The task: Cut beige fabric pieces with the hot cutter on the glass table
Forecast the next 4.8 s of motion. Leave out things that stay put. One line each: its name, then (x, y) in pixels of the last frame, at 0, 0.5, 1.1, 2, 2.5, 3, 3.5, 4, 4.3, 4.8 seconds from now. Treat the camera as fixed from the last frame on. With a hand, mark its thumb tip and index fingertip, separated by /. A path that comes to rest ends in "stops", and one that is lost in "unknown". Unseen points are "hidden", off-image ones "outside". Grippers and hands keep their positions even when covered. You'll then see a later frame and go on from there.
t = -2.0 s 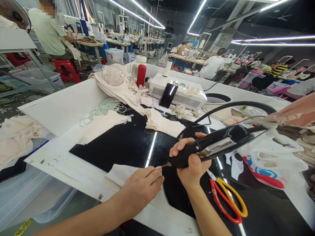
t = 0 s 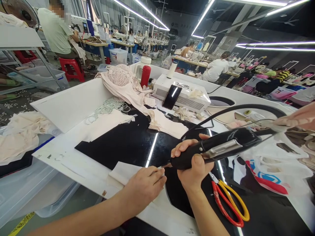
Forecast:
black handheld hot cutter: (215, 147) (215, 145) (254, 175) (248, 179) (247, 179) (248, 178) (245, 177) (244, 183) (247, 185) (229, 171)
beige fabric piece: (125, 173) (122, 170) (129, 163) (129, 162) (129, 162) (128, 162) (129, 163) (128, 163) (128, 164) (129, 166)
left hand: (161, 182)/(164, 178) (157, 176)/(162, 173) (161, 183)/(167, 183) (166, 178)/(164, 183) (165, 182)/(165, 186) (161, 182)/(164, 188) (162, 183)/(165, 189) (161, 185)/(163, 189) (154, 187)/(159, 190) (155, 188)/(160, 192)
right hand: (191, 151)/(199, 138) (189, 150)/(199, 137) (218, 176)/(223, 159) (214, 181)/(221, 162) (211, 180)/(219, 162) (217, 178)/(223, 161) (214, 176)/(220, 162) (211, 182)/(218, 165) (211, 185)/(218, 166) (200, 171)/(208, 155)

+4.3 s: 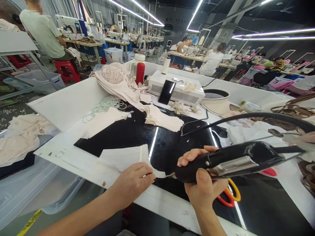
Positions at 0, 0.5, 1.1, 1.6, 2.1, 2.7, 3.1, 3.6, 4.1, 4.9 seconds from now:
black handheld hot cutter: (227, 163) (212, 151) (213, 152) (217, 156) (212, 160) (221, 164) (228, 164) (223, 164) (219, 152) (211, 140)
beige fabric piece: (126, 157) (127, 159) (127, 159) (127, 158) (127, 159) (126, 158) (127, 157) (127, 157) (142, 157) (138, 169)
left hand: (151, 177)/(156, 179) (152, 177)/(156, 180) (153, 177)/(157, 180) (152, 178)/(157, 180) (152, 178)/(157, 180) (152, 178)/(155, 180) (150, 177)/(155, 181) (149, 177)/(155, 181) (141, 163)/(145, 163) (152, 166)/(165, 160)
right hand: (197, 165)/(205, 150) (186, 154)/(195, 141) (185, 153)/(195, 142) (190, 156)/(200, 144) (185, 163)/(193, 147) (192, 164)/(201, 150) (199, 165)/(206, 150) (194, 166)/(203, 150) (195, 153)/(204, 142) (193, 141)/(196, 138)

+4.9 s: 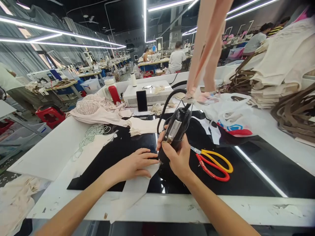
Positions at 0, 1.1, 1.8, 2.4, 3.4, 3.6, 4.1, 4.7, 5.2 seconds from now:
black handheld hot cutter: (174, 134) (170, 142) (169, 144) (171, 146) (178, 151) (167, 139) (153, 133) (158, 137) (166, 138)
left hand: (150, 176)/(159, 165) (152, 181)/(159, 171) (150, 182)/(154, 166) (140, 172)/(146, 172) (142, 173)/(147, 172) (142, 173)/(147, 172) (142, 173)/(147, 173) (141, 172)/(146, 173) (144, 174)/(148, 172)
right hand: (160, 141)/(165, 136) (154, 153)/(158, 142) (152, 157)/(158, 143) (156, 156)/(161, 141) (162, 162)/(166, 144) (153, 146)/(159, 134) (141, 141)/(148, 131) (144, 146)/(151, 134) (151, 147)/(157, 134)

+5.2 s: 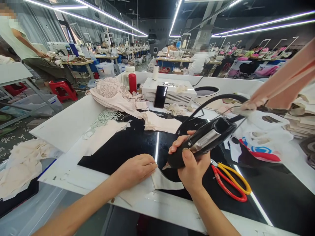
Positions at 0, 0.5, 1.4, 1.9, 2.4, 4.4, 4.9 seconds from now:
black handheld hot cutter: (202, 142) (197, 143) (198, 149) (228, 162) (230, 168) (225, 135) (225, 135)
beige fabric piece: (149, 184) (151, 185) (153, 185) (158, 184) (142, 171) (152, 157) (160, 122)
left hand: (155, 169)/(158, 168) (156, 177)/(158, 177) (152, 178)/(158, 179) (158, 181)/(162, 180) (162, 190)/(165, 188) (157, 131)/(158, 132) (156, 111)/(153, 109)
right hand: (181, 147)/(188, 135) (176, 149)/(184, 138) (178, 156)/(185, 143) (203, 167)/(208, 151) (203, 172)/(210, 155) (156, 152)/(152, 152) (171, 116)/(168, 115)

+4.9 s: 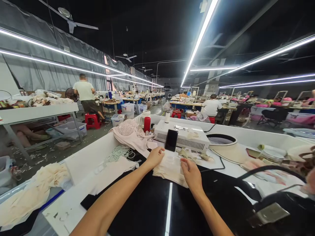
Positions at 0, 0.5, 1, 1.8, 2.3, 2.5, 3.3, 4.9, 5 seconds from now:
beige fabric piece: (113, 172) (116, 172) (115, 172) outside outside outside outside (148, 214) (149, 216)
left hand: (168, 154)/(165, 151) (125, 161)/(123, 158) (120, 171)/(119, 167) (118, 202)/(118, 202) (135, 222)/(131, 220) (129, 206)/(126, 221) (134, 215)/(127, 226) outside outside
right hand: (183, 164)/(181, 161) (170, 173)/(168, 171) (156, 191)/(155, 190) (127, 210)/(126, 202) (134, 218)/(137, 232) (130, 225)/(132, 235) outside unknown

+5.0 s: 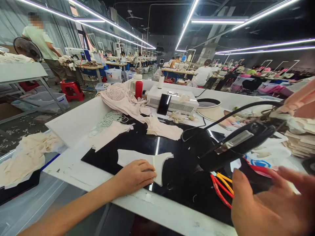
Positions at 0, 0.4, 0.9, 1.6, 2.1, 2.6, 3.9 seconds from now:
black handheld hot cutter: (236, 144) (241, 141) (217, 163) (195, 161) (197, 163) (196, 163) (201, 162)
left hand: (153, 180)/(157, 176) (159, 184)/(161, 187) (160, 181)/(161, 185) (161, 183)/(162, 186) (162, 180)/(163, 183) (160, 178)/(163, 180) (159, 184)/(161, 183)
right hand: (227, 167)/(307, 164) (215, 145)/(226, 138) (193, 165)/(207, 146) (183, 165)/(201, 147) (182, 164)/(201, 147) (182, 164)/(201, 148) (187, 162)/(205, 146)

